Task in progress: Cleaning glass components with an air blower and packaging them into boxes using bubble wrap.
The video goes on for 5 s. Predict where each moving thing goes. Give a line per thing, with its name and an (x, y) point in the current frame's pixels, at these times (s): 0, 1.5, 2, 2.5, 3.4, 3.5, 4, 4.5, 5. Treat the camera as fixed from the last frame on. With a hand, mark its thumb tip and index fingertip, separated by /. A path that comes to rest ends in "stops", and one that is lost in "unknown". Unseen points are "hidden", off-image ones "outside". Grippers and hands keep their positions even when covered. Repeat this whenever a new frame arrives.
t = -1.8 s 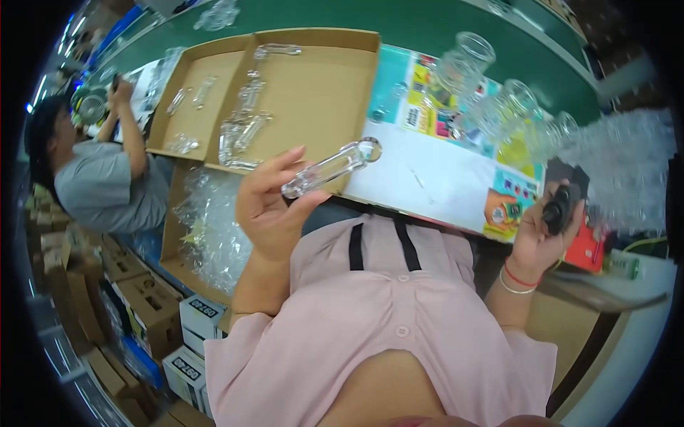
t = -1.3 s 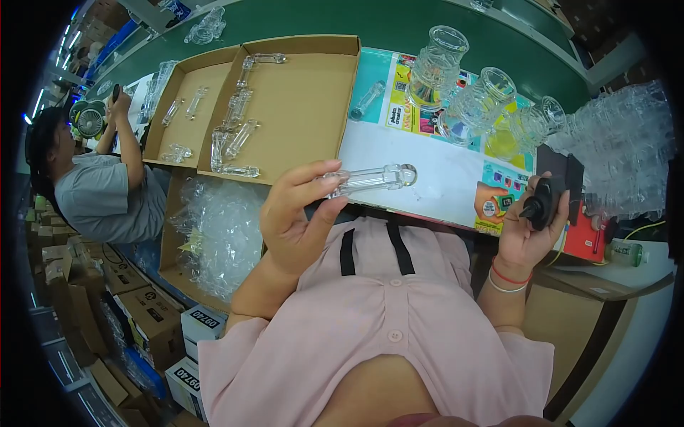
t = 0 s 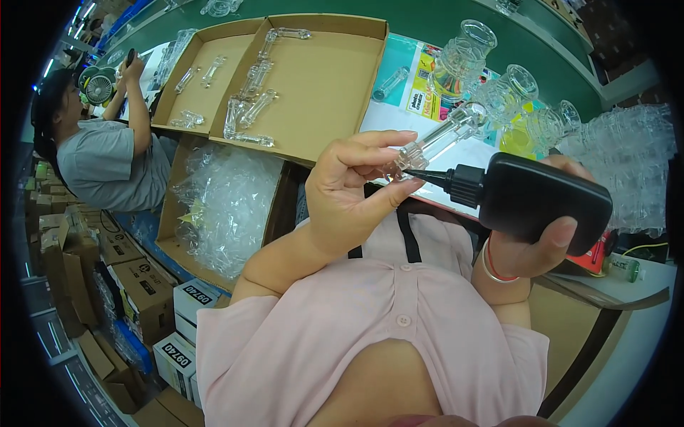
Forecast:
small clear glass tube piece: (440, 139) (415, 163) (411, 191) (416, 181) (412, 163) (409, 165) (440, 164) (466, 158) (504, 160)
black squeeze bottle with nozzle: (534, 200) (524, 253) (508, 273) (485, 285) (553, 179) (581, 182) (582, 188) (567, 181) (567, 181)
large clear glass vessel: (502, 99) (502, 99) (502, 99) (502, 99) (502, 99) (502, 99) (502, 99) (502, 99) (485, 101)
left hand: (413, 190)/(386, 154) (403, 187)/(399, 156) (405, 203)/(398, 149) (405, 200)/(383, 156) (398, 187)/(379, 153) (392, 176)/(377, 141) (442, 138)/(446, 129) (473, 136)/(467, 136) (470, 140)/(455, 104)
right hand: (566, 224)/(564, 156) (522, 283)/(588, 238) (491, 321)/(569, 283) (462, 341)/(538, 313) (591, 197)/(588, 157) (588, 203)/(587, 178) (570, 176)/(575, 175) (591, 210)/(613, 221) (508, 159)/(526, 146)

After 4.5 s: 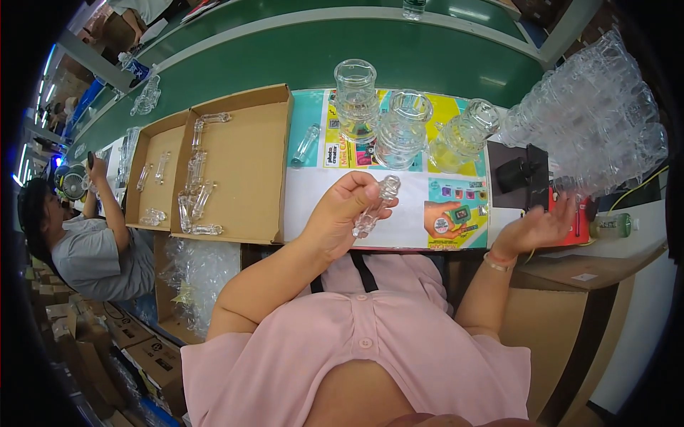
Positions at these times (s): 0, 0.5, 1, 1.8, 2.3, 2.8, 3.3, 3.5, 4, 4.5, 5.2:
small clear glass tube piece: (376, 206) (429, 186) (435, 215) (372, 249) (348, 264) (322, 280) hidden hidden hidden hidden (189, 322)
large clear glass vessel: (402, 130) (398, 130) (377, 174) (337, 200) (354, 313) (309, 231) (258, 246) (247, 255) (246, 255) (250, 237) (199, 260)
small clear glass tube piece: (306, 144) (306, 144) (306, 144) (306, 144) (306, 144) (306, 144) (306, 144) (306, 144) (321, 152) (319, 190) (244, 262)
left hand: (376, 183)/(374, 183) (396, 173)/(373, 142) (393, 235)/(356, 168) (335, 277)/(306, 200) (328, 326)/(321, 275) (309, 310)/(289, 225) (237, 299)/(222, 229) (223, 284)/(247, 230) (239, 282)/(236, 236) (242, 269)/(226, 222) (176, 314)/(174, 236)
right hand: (541, 203)/(574, 203) (432, 184)/(451, 162) (454, 213)/(445, 178) (368, 265)/(383, 221) (355, 293)/(309, 263) (320, 202)/(299, 191) (292, 301)/(267, 240) (289, 246)/(278, 230) (334, 145)/(329, 142) (342, 186)/(337, 166) (240, 253)/(228, 209)

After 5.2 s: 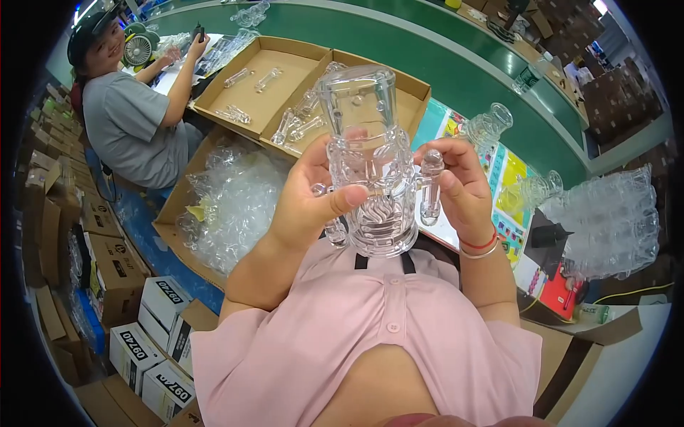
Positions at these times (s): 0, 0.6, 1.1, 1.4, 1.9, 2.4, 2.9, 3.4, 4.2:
small clear glass tube piece: (330, 217) (339, 221) hidden hidden hidden hidden hidden hidden (413, 43)
large clear glass vessel: (371, 165) (382, 168) (427, 271) (442, 310) (399, 136) (437, 218) (455, 256) (402, 130) (431, 53)
small clear glass tube piece: (431, 187) (436, 204) (442, 189) (446, 179) (452, 163) (444, 157) (439, 153) (435, 151) (448, 64)
left hand: (361, 193)/(360, 131) (385, 206)/(371, 134) (404, 292)/(422, 234) (414, 312)/(440, 269) (409, 196)/(395, 119) (410, 230)/(439, 167) (432, 259)/(456, 198) (393, 153)/(378, 128) (422, 44)/(419, 54)
right hand: (447, 176)/(433, 143) (443, 201)/(440, 166) (476, 236)/(415, 223) (483, 286)/(431, 262) (462, 162)/(459, 124) (464, 181)/(458, 163) (493, 209)/(442, 184) (426, 160)/(410, 152) (430, 166)/(408, 165)

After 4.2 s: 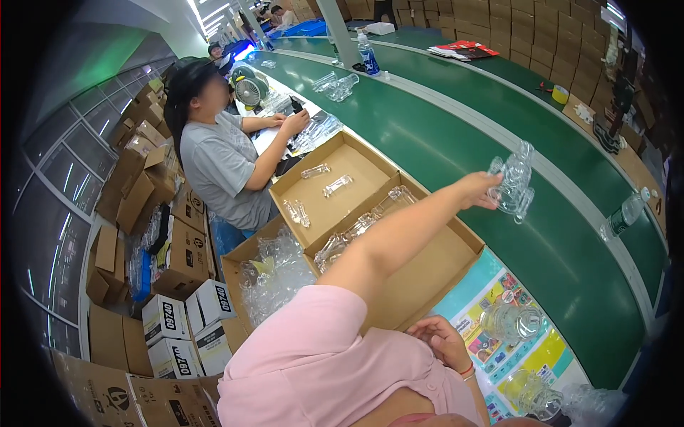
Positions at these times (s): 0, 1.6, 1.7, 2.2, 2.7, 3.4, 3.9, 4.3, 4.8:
small clear glass tube piece: (495, 169) (469, 178) stops
large clear glass vessel: (513, 184) (486, 187) stops
small clear glass tube piece: (524, 206) (494, 207) stops
small clear glass tube piece: (350, 255) (350, 255) (350, 255) (361, 256) (363, 254) (368, 257) (373, 261) stops
left hand: (502, 174)/(500, 182) (392, 222)/(386, 197) (335, 162)/(328, 153) (369, 271)/(360, 268) (367, 261)/(365, 251) (371, 264)/(373, 252) (370, 265)/(371, 250) (373, 267)/(367, 258) (372, 264)/(369, 250)
right hand: (433, 338)/(420, 324) (448, 322)/(430, 311) (448, 323)/(431, 312) (449, 320)/(434, 309) (448, 307)/(437, 302) (451, 307)/(442, 303) stops

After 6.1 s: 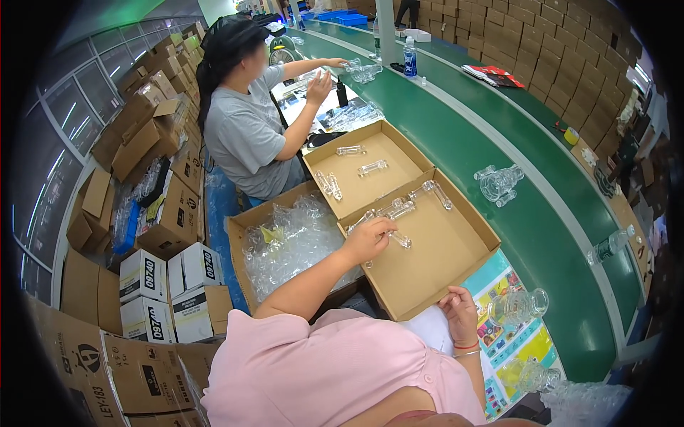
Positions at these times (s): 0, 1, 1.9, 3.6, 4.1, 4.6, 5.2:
left hand: (385, 235)/(395, 228) (263, 345)/(202, 179) unknown

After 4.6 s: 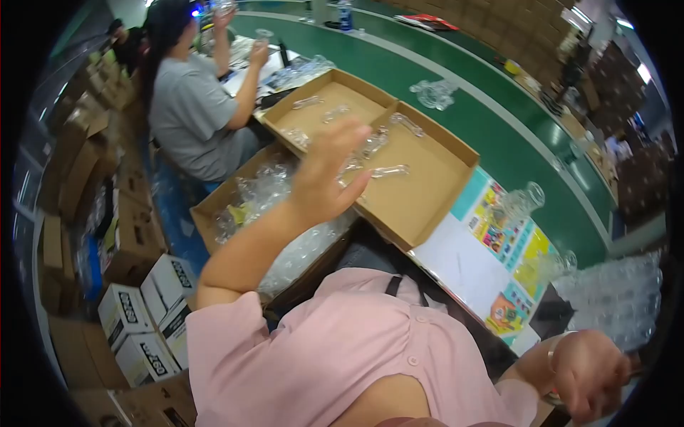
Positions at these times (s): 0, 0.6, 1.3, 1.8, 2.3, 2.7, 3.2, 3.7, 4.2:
small clear glass tube piece: (359, 197) (359, 197) (394, 206) (402, 210) (398, 202) (396, 202) (396, 198) (399, 218) (407, 215)
left hand: (350, 180)/(353, 150) (356, 175)/(355, 168) (394, 208)/(386, 199) (391, 210)/(387, 205) (391, 206)/(389, 192) (390, 203)/(393, 192) (389, 203)/(398, 191) (395, 204)/(401, 191) (406, 225)/(409, 207)
right hand: (571, 377)/(592, 372) (522, 312)/(532, 303) (500, 291)/(503, 287) (495, 290)/(498, 284) (497, 293)/(498, 288) (496, 294)/(497, 290) (493, 291)/(495, 286) stops

